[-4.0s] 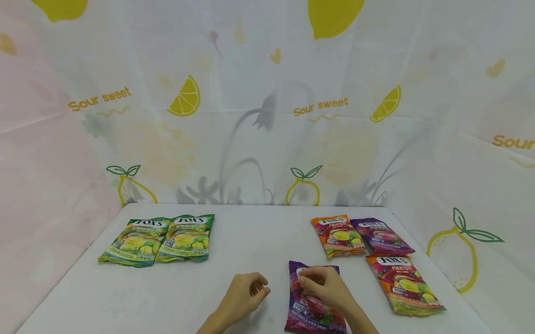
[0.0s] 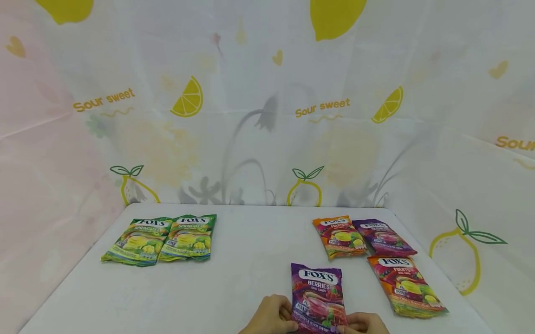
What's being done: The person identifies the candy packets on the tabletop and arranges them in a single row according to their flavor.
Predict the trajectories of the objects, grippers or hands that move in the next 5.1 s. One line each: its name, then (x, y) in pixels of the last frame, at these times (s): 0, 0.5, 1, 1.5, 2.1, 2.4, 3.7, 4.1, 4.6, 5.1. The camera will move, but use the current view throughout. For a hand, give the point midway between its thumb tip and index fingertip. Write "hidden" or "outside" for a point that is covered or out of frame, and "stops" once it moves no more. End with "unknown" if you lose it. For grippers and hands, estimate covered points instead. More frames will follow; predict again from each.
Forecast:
purple Fox's Berries candy packet: (318, 299) (318, 300) (316, 296) (313, 293) (306, 286) (300, 281) (280, 263) (274, 259) (267, 252) (259, 246)
left hand: (292, 325) (291, 324) (290, 321) (288, 316) (281, 309) (275, 303) (257, 285) (251, 280) (244, 272) (236, 265)

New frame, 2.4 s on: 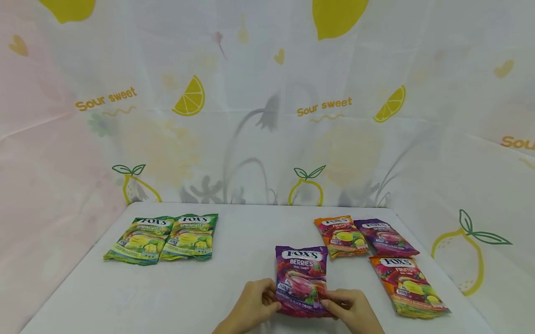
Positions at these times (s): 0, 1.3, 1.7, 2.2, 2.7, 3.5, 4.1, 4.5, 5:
purple Fox's Berries candy packet: (302, 281) (281, 263) (276, 259) (269, 252) (260, 245) (249, 238) (241, 236) (238, 236) (235, 236)
left hand: (276, 303) (259, 285) (253, 279) (245, 271) (237, 264) (226, 256) (217, 252) (213, 249) (210, 250)
right hand: (318, 298) (296, 277) (289, 273) (281, 265) (272, 258) (259, 250) (251, 246) (247, 245) (243, 245)

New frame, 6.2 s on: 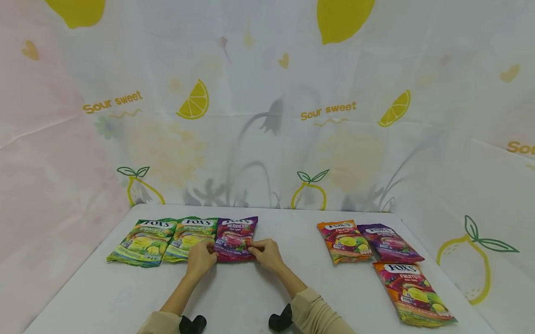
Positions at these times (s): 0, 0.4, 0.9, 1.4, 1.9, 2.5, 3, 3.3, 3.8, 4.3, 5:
left hand: (210, 251) (210, 250) (210, 254) (209, 257) (208, 260) (208, 258) (214, 253) (236, 252) (263, 259) (278, 265) (293, 270)
right hand: (244, 247) (246, 246) (248, 255) (249, 257) (249, 259) (250, 259) (252, 256) (256, 256) (271, 262) (294, 262) (323, 259)

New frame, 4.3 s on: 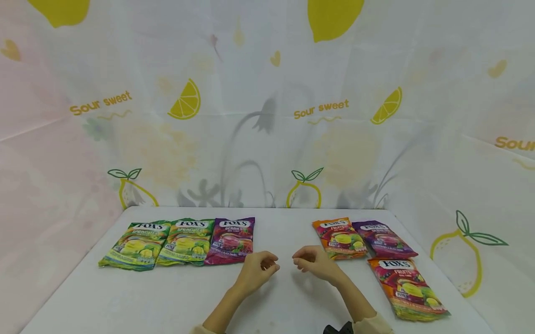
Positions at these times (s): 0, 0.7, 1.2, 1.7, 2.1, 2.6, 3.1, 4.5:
left hand: (274, 265) (289, 269) (302, 270) (310, 271) (317, 270) (331, 269) (341, 267) (362, 255)
right hand: (290, 261) (318, 258) (327, 260) (337, 261) (347, 257) (360, 256) (370, 251) unknown

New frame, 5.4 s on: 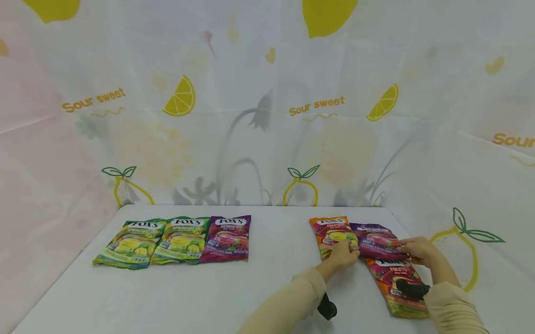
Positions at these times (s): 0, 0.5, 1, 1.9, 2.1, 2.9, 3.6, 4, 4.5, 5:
purple Fox's Berries candy packet with crumpled top: (378, 241) (378, 248) (380, 247) (363, 240) (358, 240) (333, 240) (313, 241) (306, 239) (297, 238) (289, 237)
left hand: (353, 250) (358, 256) (355, 254) (341, 249) (336, 249) (311, 247) (292, 249) (284, 248) (275, 247) (268, 246)

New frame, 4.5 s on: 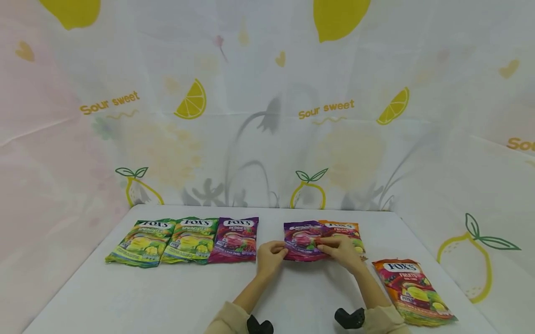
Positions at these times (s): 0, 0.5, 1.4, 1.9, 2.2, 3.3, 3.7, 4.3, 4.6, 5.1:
purple Fox's Berries candy packet with crumpled top: (304, 240) (297, 239) (283, 238) (278, 237) stops
left hand: (282, 249) (275, 247) (262, 246) (258, 246) (258, 247) (254, 255) (255, 256) (286, 250) (300, 253) (309, 254)
right hand: (314, 244) (307, 242) (292, 241) (289, 242) (290, 245) (293, 254) (294, 253) (308, 254) (317, 255) (332, 255)

